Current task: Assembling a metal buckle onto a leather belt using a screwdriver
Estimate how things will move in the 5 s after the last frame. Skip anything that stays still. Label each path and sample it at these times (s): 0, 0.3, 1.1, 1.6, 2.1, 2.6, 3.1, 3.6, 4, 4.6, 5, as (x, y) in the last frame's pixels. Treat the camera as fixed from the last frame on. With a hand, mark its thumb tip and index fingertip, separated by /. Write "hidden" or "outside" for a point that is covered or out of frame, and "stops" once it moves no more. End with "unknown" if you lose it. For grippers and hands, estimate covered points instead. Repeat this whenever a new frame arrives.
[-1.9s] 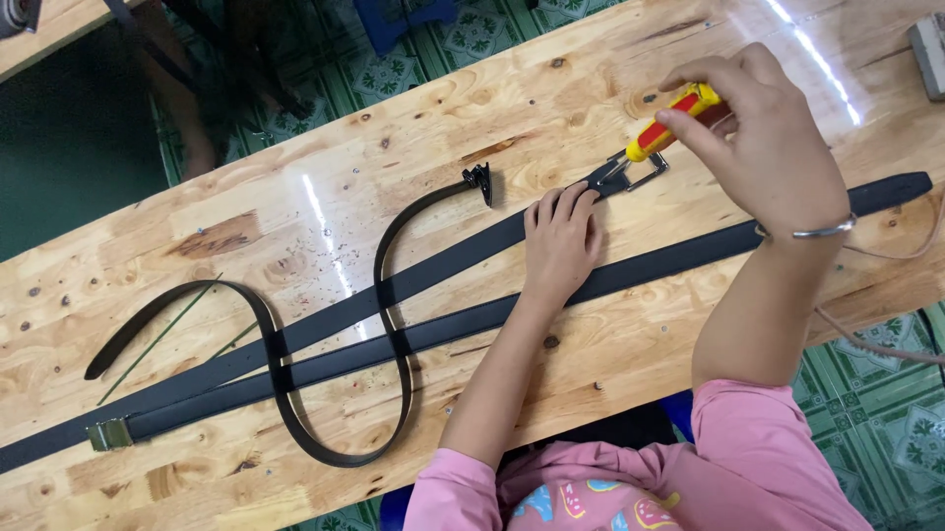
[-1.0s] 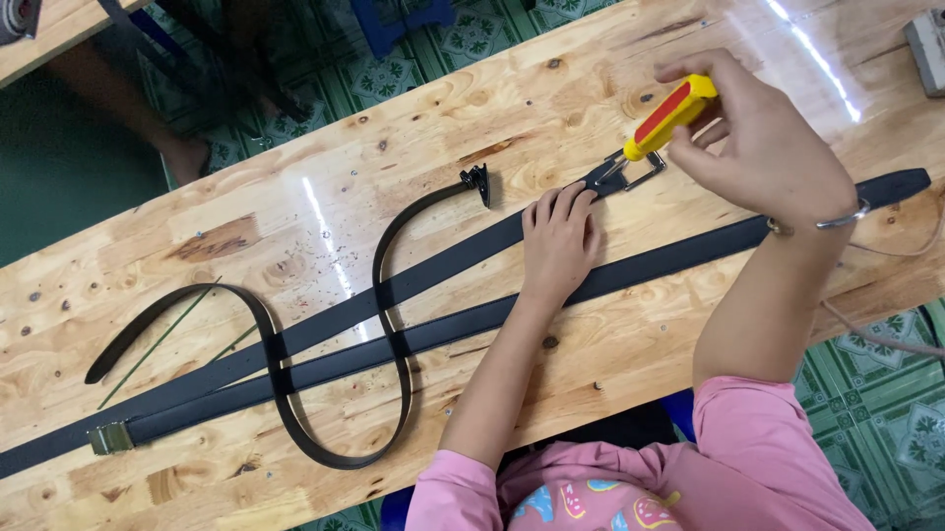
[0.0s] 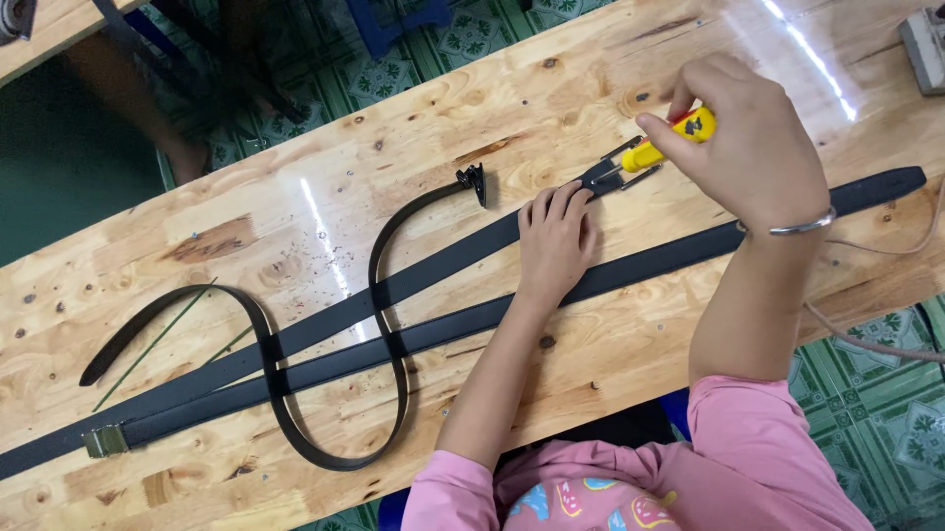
yellow and red screwdriver: (654, 148) (662, 140) (633, 133) (627, 132) (634, 125) (645, 126) (647, 123) (639, 130) (639, 128) (636, 132) (632, 133)
right hand: (644, 123)/(681, 123) (596, 164)/(636, 160) (634, 144)/(616, 100) (632, 144)/(624, 98) (631, 136)/(622, 94) (630, 110)/(659, 94) (652, 138)/(652, 70) (640, 141)/(629, 92) (630, 146)/(637, 103) (647, 128)/(631, 66) (642, 146)/(631, 85)

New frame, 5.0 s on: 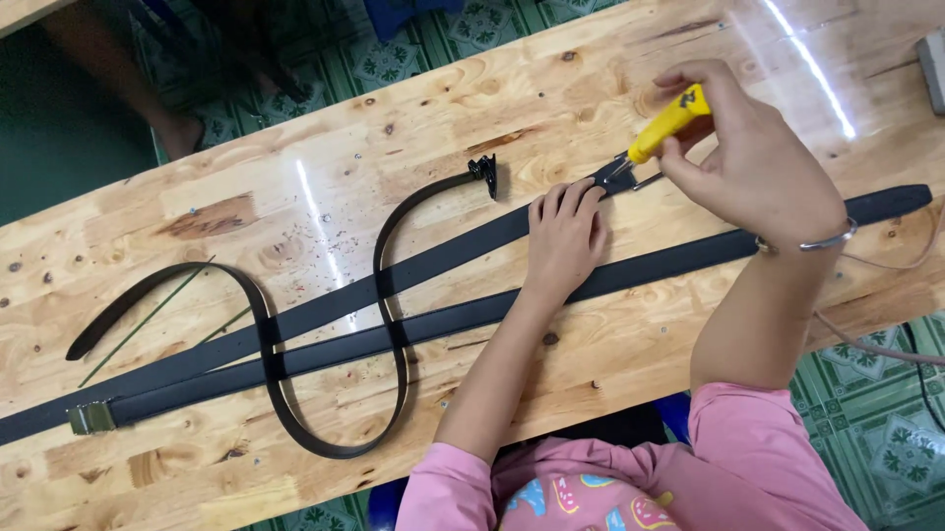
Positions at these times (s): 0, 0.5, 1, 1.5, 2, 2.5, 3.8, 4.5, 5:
yellow and red screwdriver: (659, 133) (649, 139) (658, 133) (667, 138) (654, 143) (639, 139) (623, 140) (623, 175) (619, 175)
left hand: (598, 214)/(602, 194) (598, 219)/(601, 194) (596, 219)/(601, 195) (596, 217)/(602, 195) (541, 197)/(508, 172) (550, 198)/(517, 162) (527, 186)/(501, 155) (521, 189)/(502, 167) (525, 189)/(504, 169)
right hand: (668, 146)/(662, 83) (647, 152)/(649, 104) (620, 112)/(677, 73) (652, 100)/(692, 88) (630, 146)/(662, 97) (608, 162)/(630, 131) (643, 130)/(653, 134) (666, 151)/(637, 162) (657, 152)/(633, 162)

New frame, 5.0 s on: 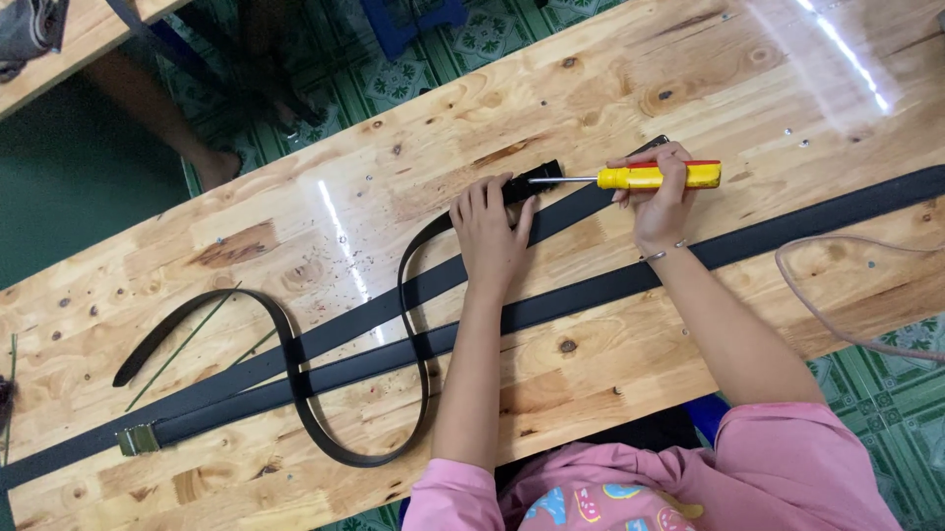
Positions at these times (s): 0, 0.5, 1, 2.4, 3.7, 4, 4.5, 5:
yellow and red screwdriver: (626, 177) (624, 175) (640, 167) (632, 168) (627, 168) (625, 169) (629, 164) (665, 144)
left hand: (532, 198)/(509, 179) (529, 198)/(510, 177) (545, 214)/(535, 186) (534, 207)/(527, 184) (536, 206)/(529, 197) (538, 205)/(522, 207) (529, 218)/(512, 176) (537, 212)/(521, 174)
right hand: (663, 151)/(639, 163) (659, 145)/(640, 159) (660, 135)/(647, 151) (653, 135)/(632, 151) (641, 138)/(623, 155) (639, 139)/(622, 155) (651, 136)/(633, 150) (690, 126)/(686, 130)

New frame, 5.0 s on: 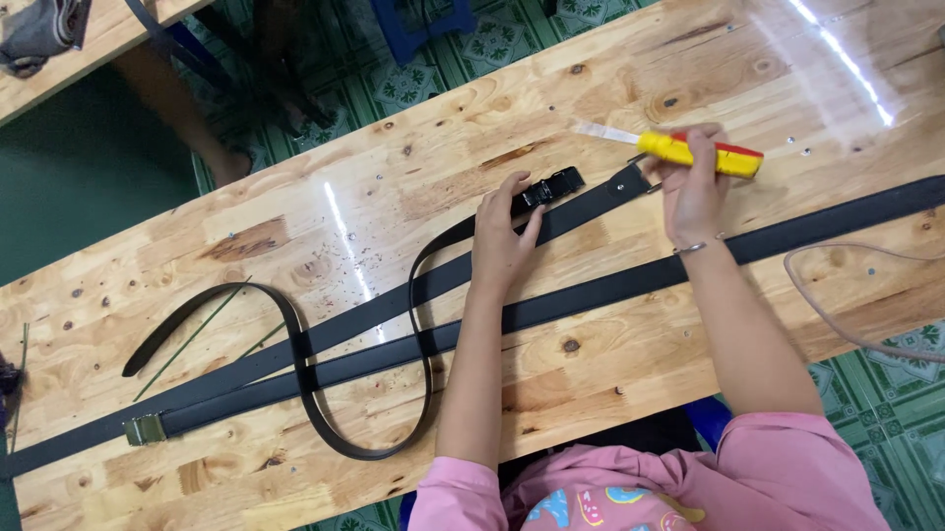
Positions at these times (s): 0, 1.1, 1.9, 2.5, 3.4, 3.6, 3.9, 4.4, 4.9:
yellow and red screwdriver: (669, 148) (709, 101) (719, 101) stops
left hand: (543, 211)/(528, 174) (540, 210)/(544, 187) (545, 214)/(548, 188) (531, 208)/(533, 181) (531, 213)/(536, 185) (529, 214)/(536, 185) (546, 211)/(542, 194) (554, 204)/(538, 179) (555, 211)/(544, 199)
right hand: (694, 130)/(690, 134) (704, 131)/(735, 101) (555, 212)/(543, 175) (567, 199)/(561, 170) (560, 209)/(552, 183) (558, 209)/(552, 181) (560, 207)/(558, 174) (561, 208)/(555, 179) (555, 216)/(547, 208)

